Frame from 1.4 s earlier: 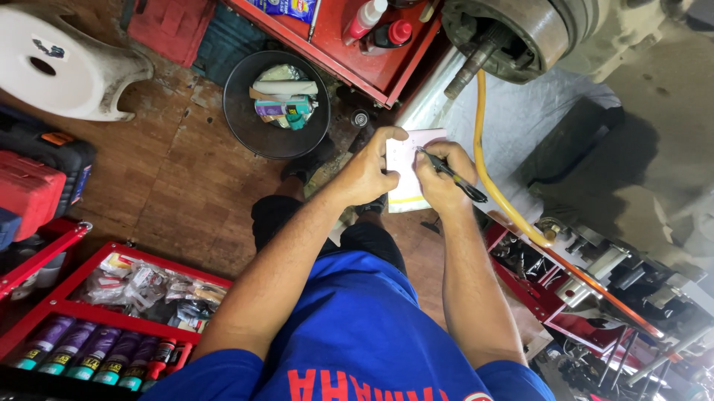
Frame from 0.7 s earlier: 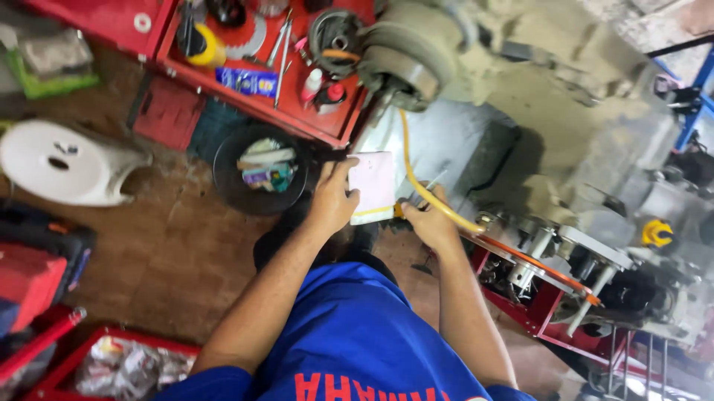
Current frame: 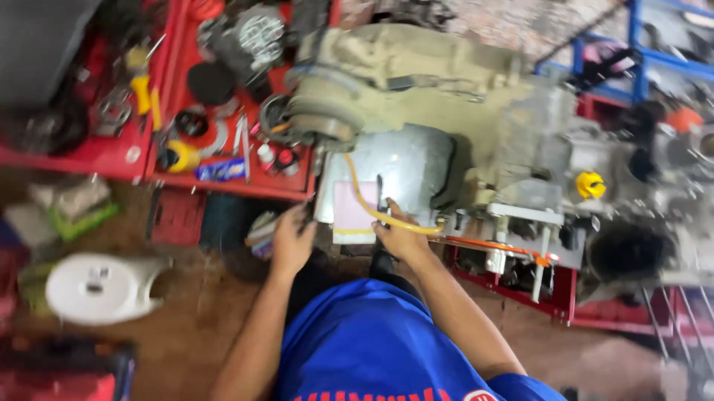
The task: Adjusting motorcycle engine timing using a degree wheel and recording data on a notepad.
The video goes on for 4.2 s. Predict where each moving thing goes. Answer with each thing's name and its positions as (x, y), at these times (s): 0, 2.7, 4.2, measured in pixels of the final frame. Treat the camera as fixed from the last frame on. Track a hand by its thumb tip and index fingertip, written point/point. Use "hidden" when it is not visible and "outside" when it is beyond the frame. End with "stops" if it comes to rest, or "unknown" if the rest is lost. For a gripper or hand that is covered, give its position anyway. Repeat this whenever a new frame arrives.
left hand: (314, 223)/(302, 206) (562, 377)/(555, 367) outside
right hand: (375, 225)/(389, 201) outside outside

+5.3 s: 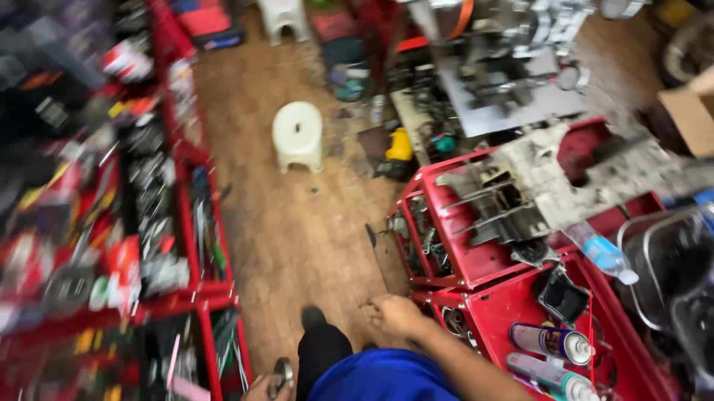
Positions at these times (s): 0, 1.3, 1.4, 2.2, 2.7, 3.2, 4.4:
steel ball bearing: (282, 376) (472, 119) (472, 117) (474, 124) (478, 123) (472, 121) (472, 121)
left hand: (291, 382)/(284, 381) (445, 106)/(446, 106) (441, 111)/(440, 111) (493, 87)/(477, 94) (497, 79)/(478, 89) (390, 94)/(382, 99) unknown
right hand: (370, 319)/(371, 309) (461, 105)/(495, 103) (461, 102)/(501, 100) (466, 111)/(498, 108) (476, 106)/(500, 104) (450, 121)/(468, 119) (315, 208)/(314, 207)

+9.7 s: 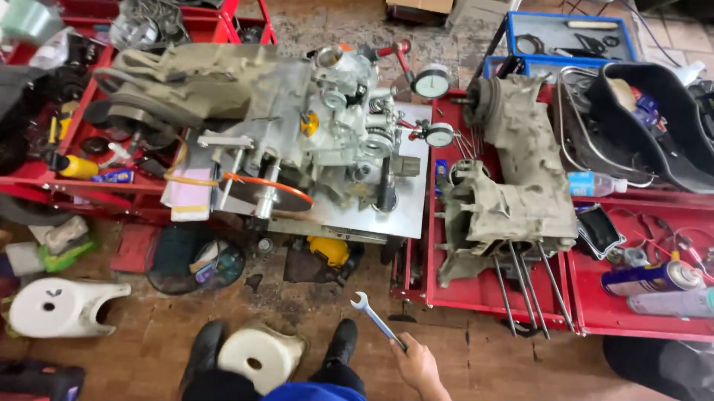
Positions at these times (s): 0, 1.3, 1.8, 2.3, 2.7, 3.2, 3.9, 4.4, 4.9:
open-end wrench: (379, 322) (327, 184) (320, 179) (313, 175) (316, 178) (301, 180) (318, 180) (309, 185) (307, 189)
orange-rimmed degree wheel: (268, 193) (273, 211) (267, 184) (262, 159) (274, 163) (269, 163) (271, 158) (257, 159) (259, 164)
right hand: (391, 341)/(397, 345) (309, 184)/(310, 187) (324, 194)/(314, 193) (309, 199)/(313, 204) (310, 194)/(317, 206) (301, 199)/(312, 209) (310, 197)/(320, 209) (313, 205)/(319, 206) (316, 209)/(319, 204)

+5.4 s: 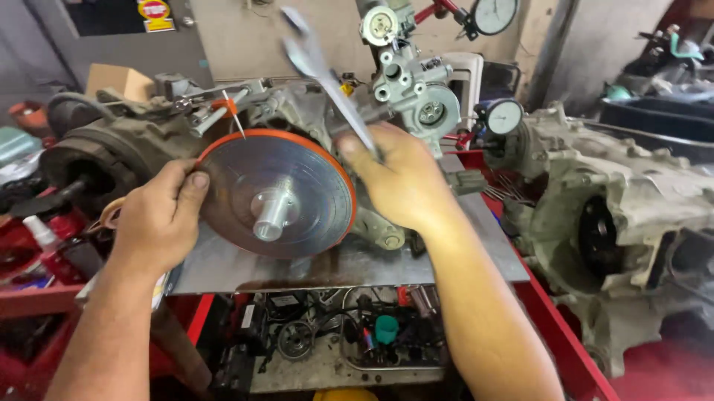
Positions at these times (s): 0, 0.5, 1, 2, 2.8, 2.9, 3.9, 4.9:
open-end wrench: (332, 89) (285, 103) (373, 131) (388, 158) (305, 110) (316, 119) (345, 101) (378, 137)
left hand: (200, 179)/(202, 172) (201, 188)/(206, 166) (263, 235)/(188, 157) (207, 188)/(208, 175) (203, 202)/(208, 191) (198, 187)/(204, 179) (201, 193)/(211, 183) (295, 217)/(181, 183)
right hand: (342, 143)/(343, 157) (299, 143)/(317, 164) (337, 164)/(337, 176) (350, 182)/(351, 191) (296, 157)/(312, 158) (306, 164)/(317, 167) (304, 163)/(324, 164) (387, 112)/(454, 128)

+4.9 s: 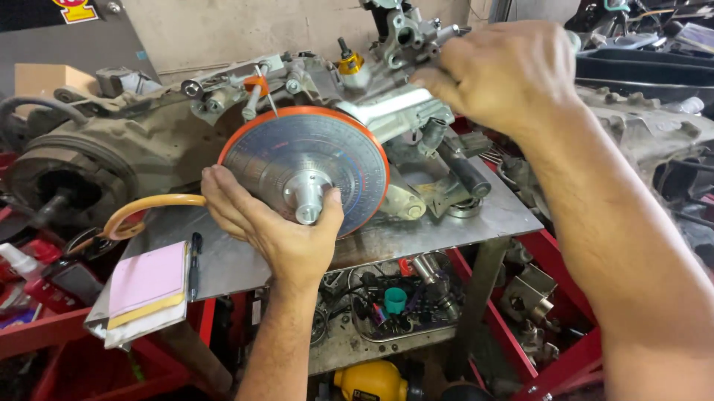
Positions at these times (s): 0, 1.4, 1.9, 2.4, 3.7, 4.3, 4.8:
open-end wrench: (402, 102) (388, 117) (402, 168) (398, 142) (399, 163) (416, 162) (417, 160)
orange-rimmed degree wheel: (303, 176) (273, 178) (253, 184) hidden (270, 176) (296, 168) (278, 168)
left hand: (331, 192)/(218, 170) (217, 189)/(209, 187) (186, 224)/(183, 214) unknown
right hand: (411, 76)/(476, 86) (382, 127)/(429, 102) (406, 164)/(436, 159) (397, 150)/(424, 128) (397, 163)/(420, 153) (399, 169)/(425, 156) (402, 170)/(428, 154)

